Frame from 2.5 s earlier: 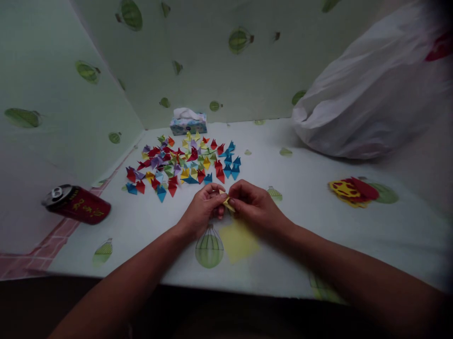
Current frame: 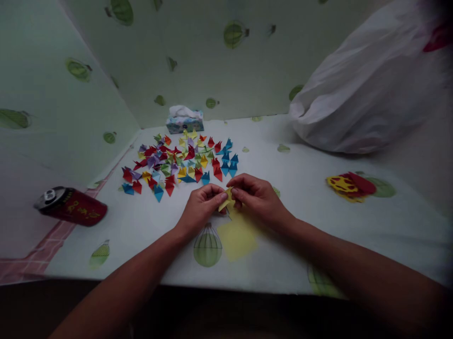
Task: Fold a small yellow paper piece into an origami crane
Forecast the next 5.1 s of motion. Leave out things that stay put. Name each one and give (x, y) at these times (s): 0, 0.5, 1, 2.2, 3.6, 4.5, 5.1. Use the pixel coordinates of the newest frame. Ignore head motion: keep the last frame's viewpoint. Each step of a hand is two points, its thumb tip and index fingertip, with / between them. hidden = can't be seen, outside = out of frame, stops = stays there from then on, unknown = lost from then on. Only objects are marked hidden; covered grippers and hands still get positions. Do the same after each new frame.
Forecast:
right hand: (231, 191)/(228, 188) (234, 191)/(233, 193) (232, 191)/(233, 194) (228, 196)/(231, 200) (230, 192)/(236, 199) (224, 196)/(231, 200) (227, 195)/(232, 199)

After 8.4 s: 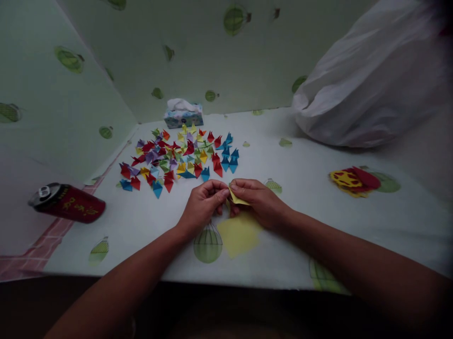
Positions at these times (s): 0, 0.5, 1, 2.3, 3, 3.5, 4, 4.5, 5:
left hand: (231, 190)/(228, 192) (230, 193)/(226, 193) (228, 195)/(226, 197) (226, 194)/(226, 201) (226, 192)/(227, 194) (227, 192)/(227, 196) (225, 193)/(224, 199) (226, 197)/(232, 201) (227, 191)/(227, 194)

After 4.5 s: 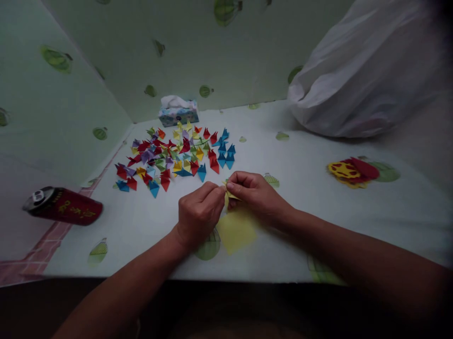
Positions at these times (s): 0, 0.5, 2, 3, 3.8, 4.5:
small folded yellow paper crane: (228, 195) (227, 193) (225, 188) stops
left hand: (222, 194)/(228, 197) (222, 188)/(223, 191) (225, 188)/(223, 189) (222, 186)/(222, 190) (223, 184)/(223, 195) (223, 184)/(220, 190)

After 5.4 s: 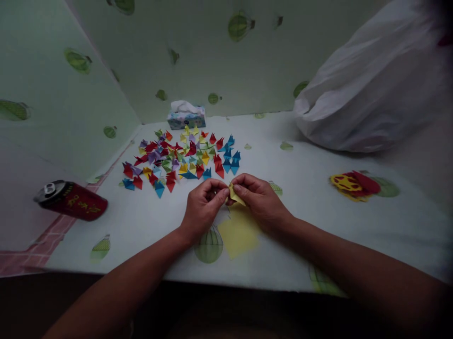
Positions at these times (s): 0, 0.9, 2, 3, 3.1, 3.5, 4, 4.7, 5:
right hand: (231, 187)/(232, 188) (231, 190)/(232, 190) (231, 191)/(234, 196) (230, 192)/(231, 198) (230, 192)/(231, 198) (230, 192)/(232, 196) (230, 192)/(231, 196) (230, 192)/(230, 197) (232, 190)/(232, 194)

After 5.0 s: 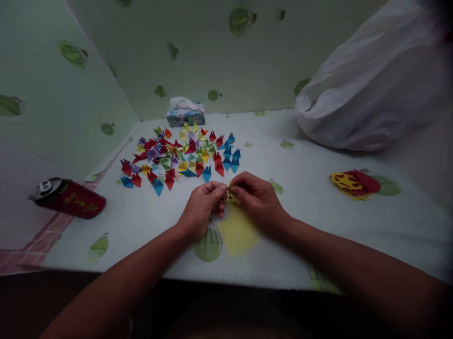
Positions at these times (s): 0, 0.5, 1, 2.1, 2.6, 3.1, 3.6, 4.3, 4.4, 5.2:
left hand: (230, 185)/(226, 192) (229, 185)/(226, 189) (229, 186)/(228, 188) (232, 190)/(230, 188) (227, 188)/(224, 189) (230, 189)/(224, 187) (230, 188)/(227, 188) (226, 186)/(223, 188) (226, 186)/(223, 187) (232, 191)/(220, 182)

